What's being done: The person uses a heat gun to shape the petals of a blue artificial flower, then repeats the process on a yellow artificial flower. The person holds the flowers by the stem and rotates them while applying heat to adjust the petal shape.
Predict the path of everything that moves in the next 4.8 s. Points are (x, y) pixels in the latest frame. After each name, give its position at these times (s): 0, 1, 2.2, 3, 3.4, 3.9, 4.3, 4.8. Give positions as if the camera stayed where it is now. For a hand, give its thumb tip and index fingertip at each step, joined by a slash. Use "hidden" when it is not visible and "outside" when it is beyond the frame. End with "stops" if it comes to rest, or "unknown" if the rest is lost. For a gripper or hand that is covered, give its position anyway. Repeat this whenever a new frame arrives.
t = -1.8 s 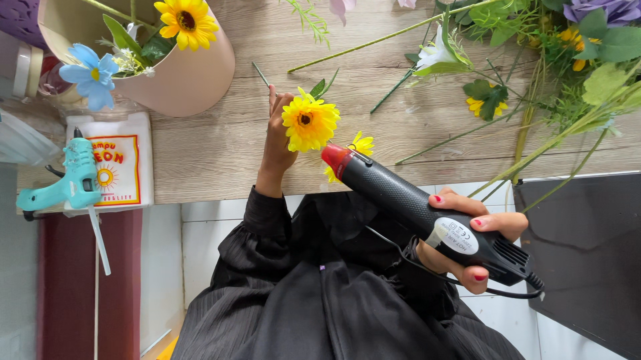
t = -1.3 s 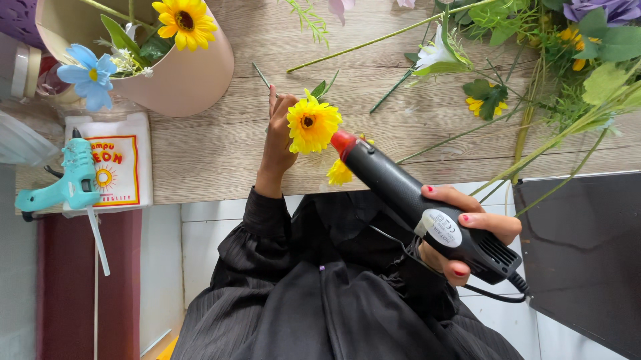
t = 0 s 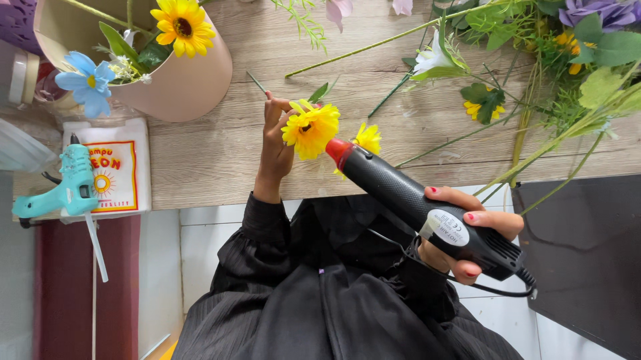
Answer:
black heat gun with red nozzle: (423, 210) (432, 213) (423, 215) (419, 219) (432, 224) (434, 211) (435, 222) (430, 219)
yellow artificial flower sprig with two blooms: (309, 128) (313, 109) (313, 135) (316, 138) (315, 137) (316, 139) (314, 141) (311, 144)
left hand: (294, 123)/(310, 116) (302, 121)/(308, 117) (303, 122)/(317, 122) (302, 120)/(313, 126) (304, 120)/(313, 127) (303, 122)/(305, 133) (303, 126)/(307, 134) (307, 130)/(305, 133)
right hand: (473, 283)/(475, 221) (478, 285)/(484, 233) (465, 286)/(466, 223) (460, 286)/(461, 232) (475, 293)/(475, 238) (478, 284)/(486, 233) (508, 292)/(500, 235) (499, 295)/(494, 241)

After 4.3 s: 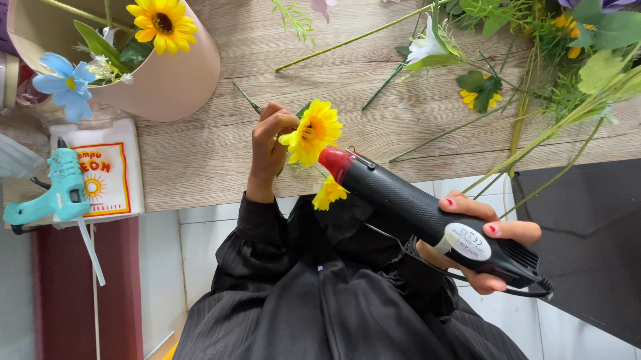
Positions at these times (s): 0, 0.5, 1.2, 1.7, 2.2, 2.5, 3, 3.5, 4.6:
black heat gun with red nozzle: (429, 218) (424, 215) (415, 225) (421, 226) (427, 233) (422, 227) (424, 226) (426, 229) (449, 207)
yellow artificial flower sprig with two blooms: (306, 137) (303, 140) (303, 136) (305, 133) (307, 130) (308, 124) (309, 121) (308, 119) (312, 126)
right hand: (504, 288)/(495, 230) (494, 291)/(489, 236) (482, 297)/(477, 241) (489, 298)/(477, 239) (492, 299)/(481, 243) (487, 297)/(480, 242) (480, 299)/(484, 248) (492, 298)/(487, 245) (534, 264)/(502, 214)

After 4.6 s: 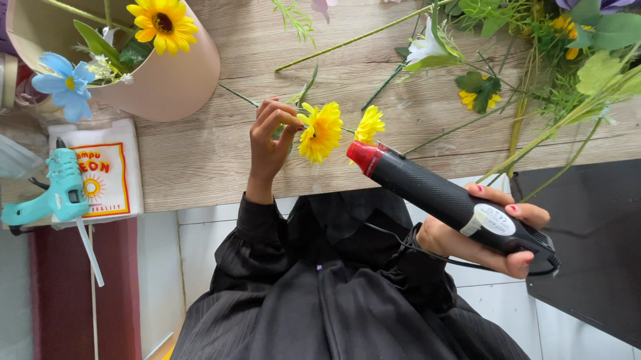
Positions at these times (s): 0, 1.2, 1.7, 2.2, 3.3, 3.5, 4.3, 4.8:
black heat gun with red nozzle: (451, 205) (502, 158) (505, 159) (484, 174) (446, 180) (450, 182) (442, 182) (453, 185)
yellow artificial flower sprig with two blooms: (312, 125) (309, 106) (297, 87) (304, 92) (268, 99) (268, 99) (276, 108) (282, 128)
left hand: (301, 121)/(300, 126) (317, 107)/(313, 110) (326, 100)/(323, 121) (331, 124)/(338, 120) (254, 143)/(233, 132) (234, 145)/(206, 122) (239, 118)/(207, 123) (243, 118)/(209, 107)
right hand: (536, 261)/(503, 212) (585, 242)/(573, 187) (593, 243)/(578, 185) (567, 224)/(535, 180) (514, 205)/(491, 171) (520, 207)/(496, 172) (513, 208)/(488, 171) (525, 215)/(500, 177)

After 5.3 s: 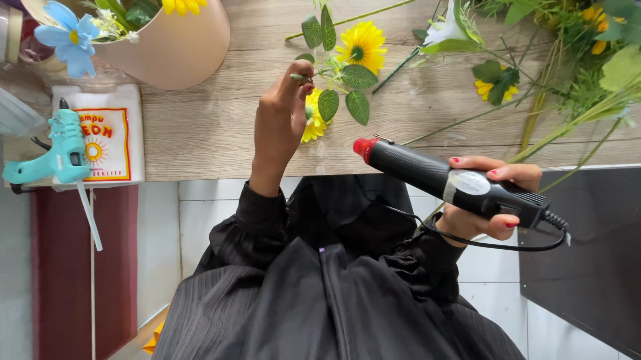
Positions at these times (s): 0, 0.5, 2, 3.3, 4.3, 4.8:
black heat gun with red nozzle: (450, 181) (427, 184) (382, 134) (393, 171) (393, 159) (373, 157)
left hand: (306, 88)/(312, 78) (299, 95)/(320, 76) (326, 101)/(342, 86) (302, 88)/(321, 74) (308, 86)/(324, 78) (306, 84)/(320, 78)
right hand: (517, 222)/(492, 177) (472, 227)/(467, 183) (389, 148)/(398, 116) (420, 205)/(421, 162) (422, 197)/(423, 149) (402, 198)/(402, 157)

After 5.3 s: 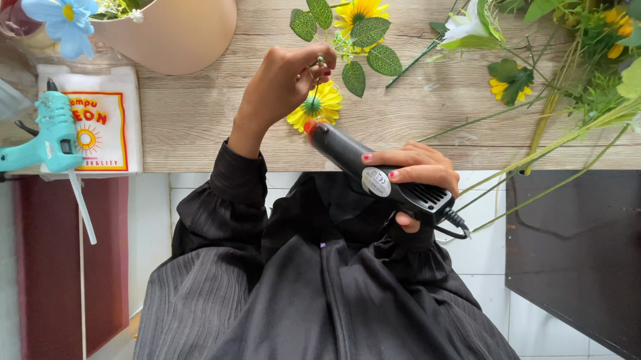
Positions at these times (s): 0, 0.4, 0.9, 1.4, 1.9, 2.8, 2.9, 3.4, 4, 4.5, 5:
black heat gun with red nozzle: (378, 173) (386, 171) (403, 148) (388, 160) (443, 185) (408, 166) (400, 166) (398, 160) (390, 100) (389, 78) (390, 79)
yellow artificial flower sprig with two blooms: (340, 55) (340, 55) (339, 55) (339, 54) (318, 55) (283, 63) (282, 64) (282, 64) (274, 63) (268, 61) (273, 63)
left hand: (309, 68)/(328, 70) (306, 67)/(329, 70) (310, 72)/(329, 70) (312, 69)/(331, 68) (336, 83)/(340, 63) (313, 74)/(313, 71) (312, 77)/(312, 74) (314, 76)/(314, 74) (292, 71)/(295, 66) (282, 71)/(286, 77) (285, 72)/(292, 80)
right hand: (402, 219)/(391, 178) (411, 213)/(404, 172) (422, 188)/(435, 148) (415, 200)/(413, 157) (489, 232)/(486, 182) (441, 208)/(444, 162) (430, 204)/(432, 160) (432, 195)/(434, 151) (370, 145)/(392, 118) (379, 124)/(387, 109) (396, 124)/(401, 107)

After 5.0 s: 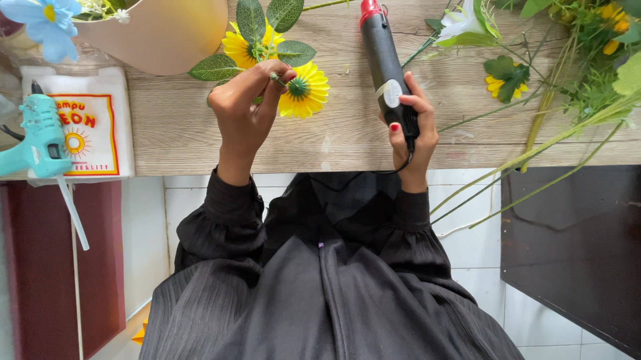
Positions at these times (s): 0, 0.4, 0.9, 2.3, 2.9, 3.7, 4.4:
black heat gun with red nozzle: (389, 74) (393, 72) (391, 66) (406, 72) stops
yellow artificial flower sprig with two blooms: (268, 59) (273, 60) (272, 58) (285, 59) (286, 56) (289, 54) (286, 65)
left hand: (281, 69)/(288, 77) (280, 69)/(290, 80) (279, 67)/(289, 77) (310, 71)/(308, 72) (314, 63)/(319, 62) (317, 65)/(320, 55) (310, 82)/(315, 80)
right hand: (395, 121)/(400, 103) (400, 125)/(406, 103) (409, 148)/(382, 105) (342, 111)/(335, 104) (314, 109)/(323, 109) (325, 117)/(333, 113) (336, 132)/(323, 121)

